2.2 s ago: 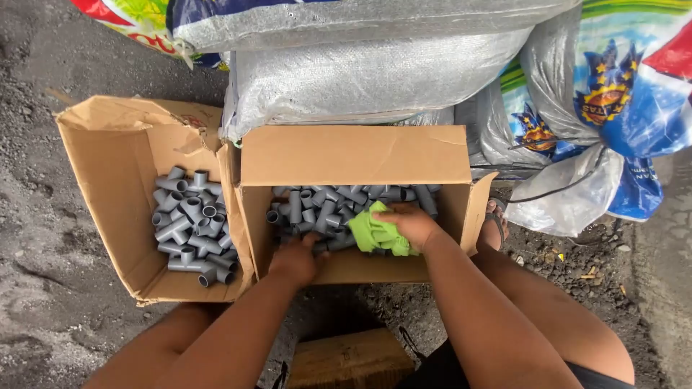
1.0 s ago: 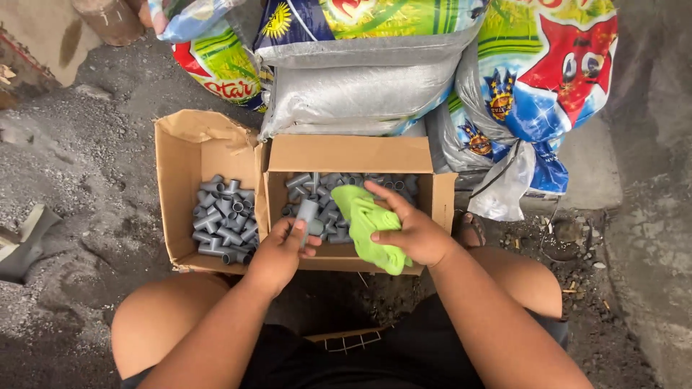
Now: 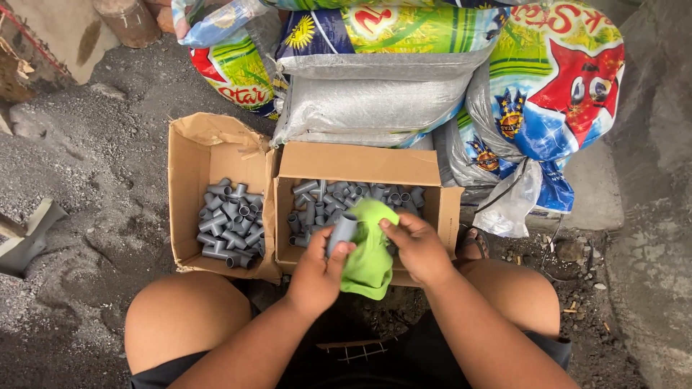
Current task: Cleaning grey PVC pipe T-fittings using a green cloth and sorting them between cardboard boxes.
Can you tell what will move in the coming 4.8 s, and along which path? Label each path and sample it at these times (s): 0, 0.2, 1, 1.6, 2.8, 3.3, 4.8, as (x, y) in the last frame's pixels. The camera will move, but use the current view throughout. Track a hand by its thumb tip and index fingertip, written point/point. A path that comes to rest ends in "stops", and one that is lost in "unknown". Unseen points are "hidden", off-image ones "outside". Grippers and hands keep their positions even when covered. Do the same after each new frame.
green cloth: (369, 251) (385, 208) (352, 258) (363, 271) (358, 259) (344, 265) (341, 280)
grey PVC T-fitting: (342, 233) (329, 228) (330, 224) (332, 226) (342, 250) (350, 240) (340, 244)
left hand: (343, 243)/(341, 231) (329, 237)/(322, 219) (328, 237)/(324, 223) (333, 238)/(326, 214) (344, 269)/(340, 241) (344, 261)/(343, 245) (329, 257)/(333, 249)
right hand: (379, 222)/(376, 219) (406, 214)/(399, 213) (361, 282)/(357, 275) (356, 244)/(352, 230) (357, 246)/(359, 223) (347, 258)/(340, 239) (342, 265)/(329, 245)

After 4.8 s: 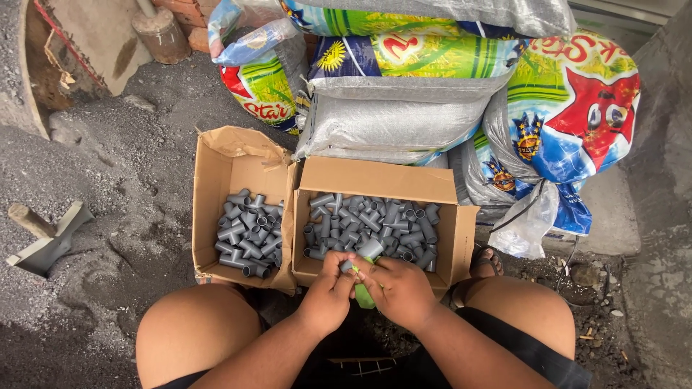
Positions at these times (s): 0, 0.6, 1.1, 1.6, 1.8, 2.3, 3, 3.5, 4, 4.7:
green cloth: (363, 292) (371, 286) (363, 286) (367, 288) (366, 291) (356, 294) (365, 290) (375, 278) (379, 280) (374, 292)
grey PVC T-fitting: (362, 256) (363, 254) (364, 252) (356, 259) (362, 254) (356, 254) (367, 255) (360, 261) (364, 264) (355, 285)
left hand: (351, 269)/(355, 262) (360, 269)/(356, 255) (349, 265)/(355, 255) (353, 266)/(354, 258) (354, 267)/(356, 258) (348, 264)/(350, 259) (355, 270)/(355, 258) (358, 272)/(356, 259) (361, 279)/(359, 259) (359, 297)/(355, 276)
right hand: (364, 277)/(353, 257) (374, 264)/(369, 239) (359, 277)/(358, 245) (367, 267)/(367, 241) (359, 279)/(357, 246) (356, 273)/(353, 246) (362, 271)/(380, 230) (379, 251)/(385, 228) (385, 251)/(384, 230) (365, 278)/(390, 239)

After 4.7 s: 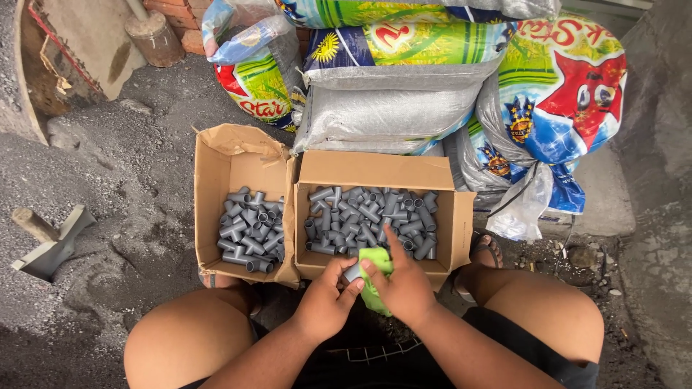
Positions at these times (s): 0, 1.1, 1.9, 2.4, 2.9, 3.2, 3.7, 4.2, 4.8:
green cloth: (375, 277) (372, 267) (378, 259) (359, 278) (344, 233) (375, 215) (392, 253) (397, 232) (387, 244)
grey PVC T-fitting: (356, 271) (356, 280) (374, 254) (342, 239) (327, 178) (371, 165) (371, 223) (361, 241) (354, 254)
left hand: (361, 283)/(356, 263) (360, 298)/(354, 273) (370, 276)/(360, 258) (342, 246)/(338, 240) (305, 204)/(308, 199) (348, 191)/(350, 187) (362, 235)/(353, 225) (358, 253)/(346, 244) (361, 261)/(350, 250)
right hand: (366, 263)/(388, 225) (349, 301)/(361, 251) (368, 280)/(371, 238) (383, 262)/(396, 203) outside/(564, 354) (444, 300)/(449, 269) (415, 230)/(406, 218) (405, 232)/(399, 223) (368, 264)/(372, 229)

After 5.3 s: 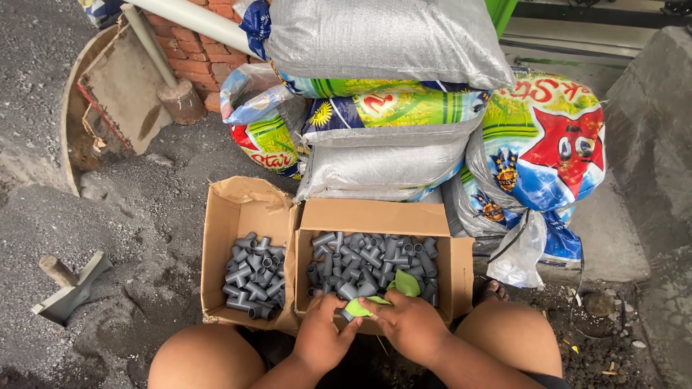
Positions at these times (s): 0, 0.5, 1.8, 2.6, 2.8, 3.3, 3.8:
left hand: (358, 319)/(345, 309) (363, 323)/(352, 310) (353, 331)/(352, 319) (359, 326)/(352, 311) (363, 319)/(348, 309) (359, 319)/(347, 307) (355, 315)/(343, 287)
right hand: (374, 321)/(360, 299) (369, 314)/(365, 296) (368, 327)/(364, 321) (364, 323)/(362, 317) (372, 307)/(369, 297) (367, 323)/(357, 294) (359, 342)/(351, 296)

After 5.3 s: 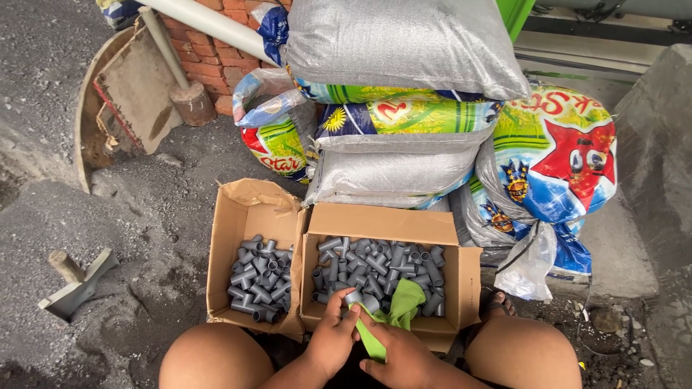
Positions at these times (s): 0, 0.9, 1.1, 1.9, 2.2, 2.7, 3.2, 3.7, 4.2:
green cloth: (391, 314) (393, 304) (395, 306) (399, 308) (398, 308) (397, 306) (402, 295) stops
grey PVC T-fitting: (360, 304) (361, 297) (365, 297) (367, 296) (369, 298) (366, 290) (370, 301) stops
left hand: (356, 306)/(357, 292) (360, 305)/(359, 288) (361, 303)/(359, 290) (369, 306)/(365, 281) (369, 308)/(365, 284) (358, 296)/(355, 277) (371, 310)/(360, 280) (378, 316)/(360, 280) (380, 319)/(366, 287)
right hand: (362, 363)/(359, 304) (367, 338)/(373, 285) (365, 346)/(366, 293) (371, 349)/(381, 291) (370, 353)/(378, 292) (366, 348)/(373, 293) (388, 316)/(382, 296) (383, 316)/(375, 303) (386, 310)/(383, 299)

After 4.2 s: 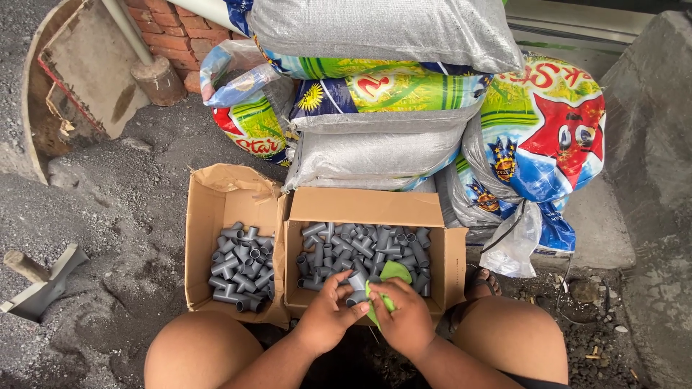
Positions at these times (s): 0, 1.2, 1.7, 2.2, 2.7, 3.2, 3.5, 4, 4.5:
grey PVC T-fitting: (358, 287) (358, 290) (360, 293) (356, 292) (357, 288) (356, 293) (354, 291) (346, 281) (358, 266)
left hand: (367, 306)/(352, 273) (365, 311)/(350, 275) (365, 321)/(356, 275) (360, 314)/(346, 275) (347, 296)/(350, 278) (345, 299)/(354, 285) (343, 298)/(354, 286) (351, 287)/(355, 282) (354, 275)/(362, 268)
right hand: (373, 297)/(370, 285) (374, 296)/(371, 285) (366, 309)/(361, 299) (363, 307)/(359, 296) (367, 296)/(368, 287) (360, 310)/(358, 304) (364, 303)/(361, 296) (359, 298)/(353, 286) (372, 281)/(370, 267)

